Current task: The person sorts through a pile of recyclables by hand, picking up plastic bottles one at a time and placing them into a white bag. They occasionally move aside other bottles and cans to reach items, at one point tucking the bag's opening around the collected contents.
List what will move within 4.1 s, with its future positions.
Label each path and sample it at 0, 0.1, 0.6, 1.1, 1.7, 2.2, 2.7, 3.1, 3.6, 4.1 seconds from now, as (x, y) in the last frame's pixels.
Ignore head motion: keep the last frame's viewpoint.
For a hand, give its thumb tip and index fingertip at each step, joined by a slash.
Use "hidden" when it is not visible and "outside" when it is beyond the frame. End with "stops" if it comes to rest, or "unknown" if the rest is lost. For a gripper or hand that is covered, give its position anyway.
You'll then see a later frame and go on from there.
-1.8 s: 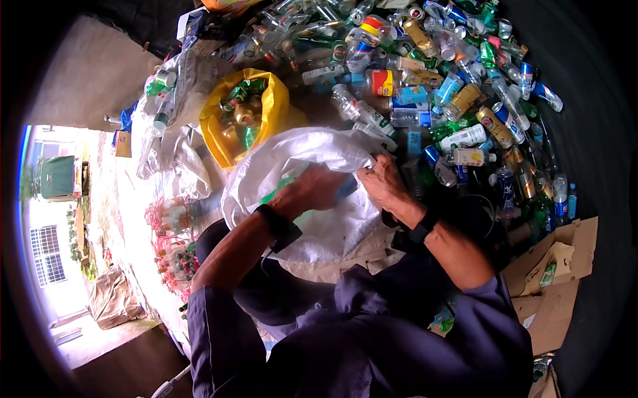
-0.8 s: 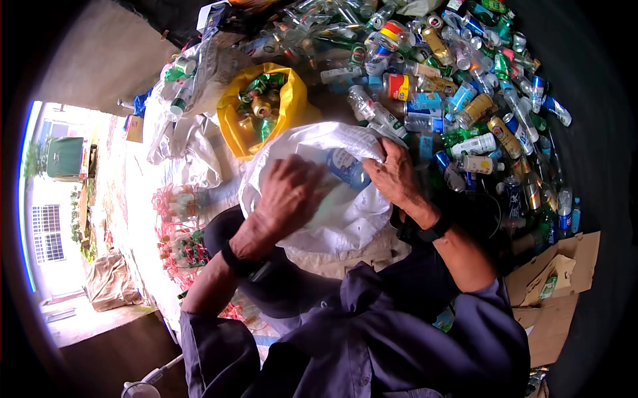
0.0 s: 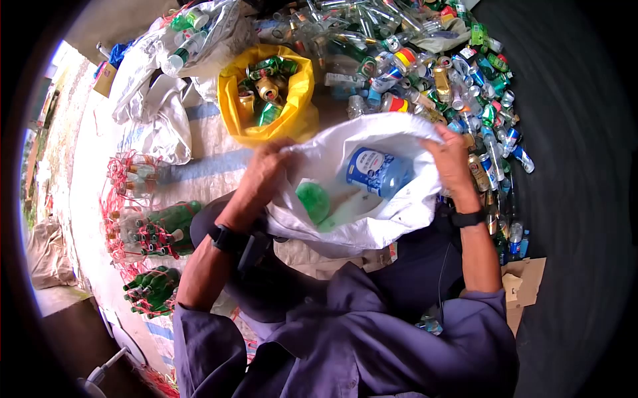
white woven bag: (357, 183) (349, 192) (350, 185) (349, 184) (343, 177) (326, 160) (334, 174) (341, 184) (352, 194) (355, 191)
large clear water jug with blue label: (377, 171) (377, 171) (351, 168) (362, 183) (352, 183) (342, 171) (352, 167) stops
left hand: (299, 155)/(304, 153) (305, 165)/(308, 165) (307, 153)/(309, 149) (311, 156)/(312, 154) (308, 151)/(311, 147) (279, 135)/(283, 130) (284, 139)/(287, 132) (270, 132)/(275, 125) (322, 155)/(324, 120) (298, 138)/(306, 126)
right hand: (418, 140)/(416, 133) (398, 154)/(397, 138) (354, 186)/(357, 178) (364, 190)/(371, 166) (357, 178)/(355, 163) (364, 162)/(360, 146) (359, 173)/(362, 157) (417, 156)/(418, 148) (405, 162)/(399, 160) (398, 151)/(394, 162)

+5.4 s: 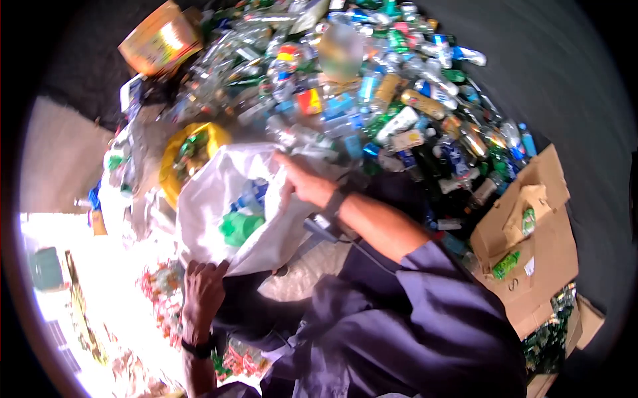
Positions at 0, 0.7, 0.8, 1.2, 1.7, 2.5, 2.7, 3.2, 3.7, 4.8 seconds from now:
white woven bag: (244, 211) (240, 204) (241, 203) (247, 206) (252, 205) (265, 205) (267, 201) stops
left hand: (214, 274)/(223, 263) (216, 266)/(217, 256) (218, 270)/(216, 258) (223, 269)/(221, 257) (224, 261)/(224, 255) (220, 259)/(219, 252) (220, 257)/(220, 249) (220, 254)/(221, 244) (220, 252)/(222, 243) (225, 251)/(226, 241)
right hand: (273, 148)/(267, 158) (274, 152)/(273, 153) (273, 152)/(271, 155) (266, 158)/(283, 150) (282, 134)/(285, 125) (405, 220)/(409, 213) (397, 221)/(401, 212) (405, 225)/(408, 215) (420, 212)/(427, 203) (397, 219)/(411, 214)

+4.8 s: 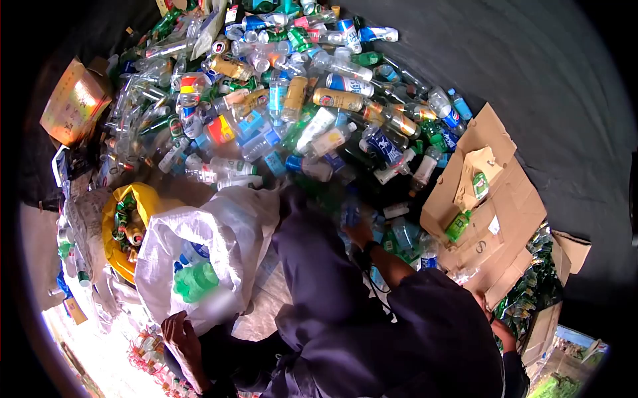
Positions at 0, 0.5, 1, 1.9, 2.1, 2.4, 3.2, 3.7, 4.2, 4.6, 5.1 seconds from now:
blue Mizone drink bottle: (352, 212) (347, 191) (337, 150) (216, 339) (220, 351) (222, 354) (225, 340) (223, 347) (224, 344) stops
left hand: (185, 321)/(182, 312) (190, 330)/(186, 326) (200, 337)/(186, 326) (240, 376)/(198, 352) (237, 388)/(198, 366) outside/(189, 373) (217, 382)/(181, 361) (198, 374)/(197, 351) (227, 389)/(182, 363) (220, 393)/(181, 357) (210, 373)/(187, 353)
right hand: (342, 226)/(355, 215) (353, 217)/(352, 216) (331, 179)/(335, 166) (216, 323)/(218, 310) (217, 296)/(230, 298) (225, 295)/(239, 305) (253, 292)/(242, 282) (235, 306)/(243, 305) (242, 287)/(250, 285) (244, 287)/(242, 277) (236, 293)/(247, 290)

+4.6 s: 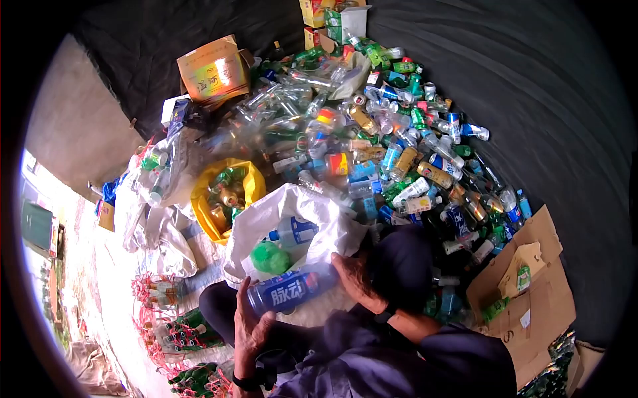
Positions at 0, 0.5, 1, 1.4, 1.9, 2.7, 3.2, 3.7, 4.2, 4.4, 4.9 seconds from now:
left hand: (275, 312)/(249, 278) (267, 301)/(248, 283) (280, 312)/(253, 281) (267, 299)/(257, 288) (267, 301)/(252, 287) (293, 308)/(289, 279) (280, 312)/(263, 282) (282, 306)/(265, 282) (273, 293)/(263, 283) (267, 291)/(259, 283) (278, 313)/(264, 281)
right hand: (331, 261)/(332, 255) (331, 255)/(333, 263) (336, 251)/(332, 258) (336, 258)/(335, 258) (337, 260)/(334, 258) (353, 254)/(347, 269) (349, 261)/(342, 258) (354, 261)/(343, 272) (357, 262)/(342, 270) (355, 265)/(343, 267) (353, 254)/(344, 270)

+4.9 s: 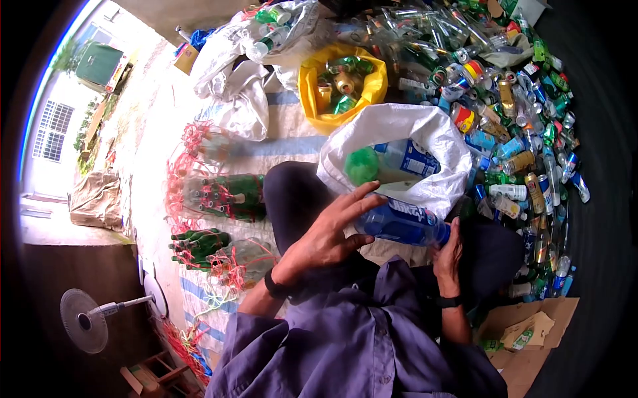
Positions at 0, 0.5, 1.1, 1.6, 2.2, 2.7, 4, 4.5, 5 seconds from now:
blue Mizone drink bottle: (401, 222) (398, 220) (403, 221) (412, 218) (407, 222) (410, 222) (406, 221) (423, 175) (379, 177)
left hand: (373, 240)/(383, 196) (365, 216)/(355, 188) (372, 246)/(379, 201) (374, 225)/(371, 185) (377, 234)/(375, 186) (377, 238)/(373, 193) (382, 242)/(380, 184) (362, 216)/(371, 203) (379, 219)/(381, 204)
right hand: (460, 218)/(438, 226) (454, 225)/(443, 221) (456, 212)/(442, 225) (468, 220)/(455, 218) (456, 222)/(448, 222) (470, 218)/(454, 218) (461, 213)/(445, 228) (470, 174)/(470, 174) (453, 177)/(478, 162)

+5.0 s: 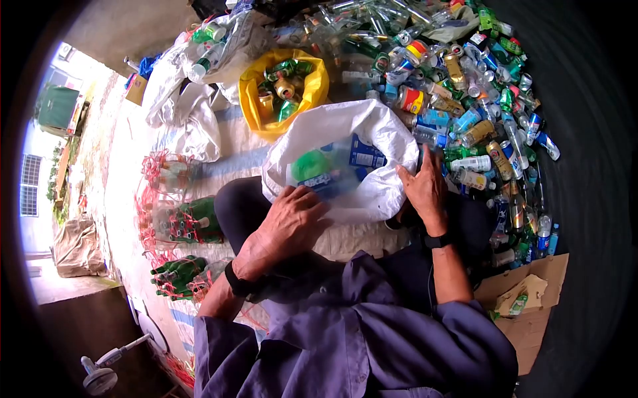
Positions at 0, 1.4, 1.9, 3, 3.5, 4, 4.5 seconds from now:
white woven bag: (341, 161) (335, 157) (332, 152) (306, 148) (293, 152) (299, 154) (296, 159)
left hand: (326, 223)/(325, 207) (284, 164)/(279, 130) (272, 141)/(280, 130) (234, 125)/(237, 116) (240, 127)/(245, 119) (250, 122)/(255, 114) (246, 126)/(250, 118)
right hand: (400, 164)/(425, 143) (399, 157)/(396, 155) (387, 144)/(384, 144) (342, 152)/(343, 149) (342, 169)/(350, 154) (450, 238)/(453, 234) (442, 258)/(449, 250)

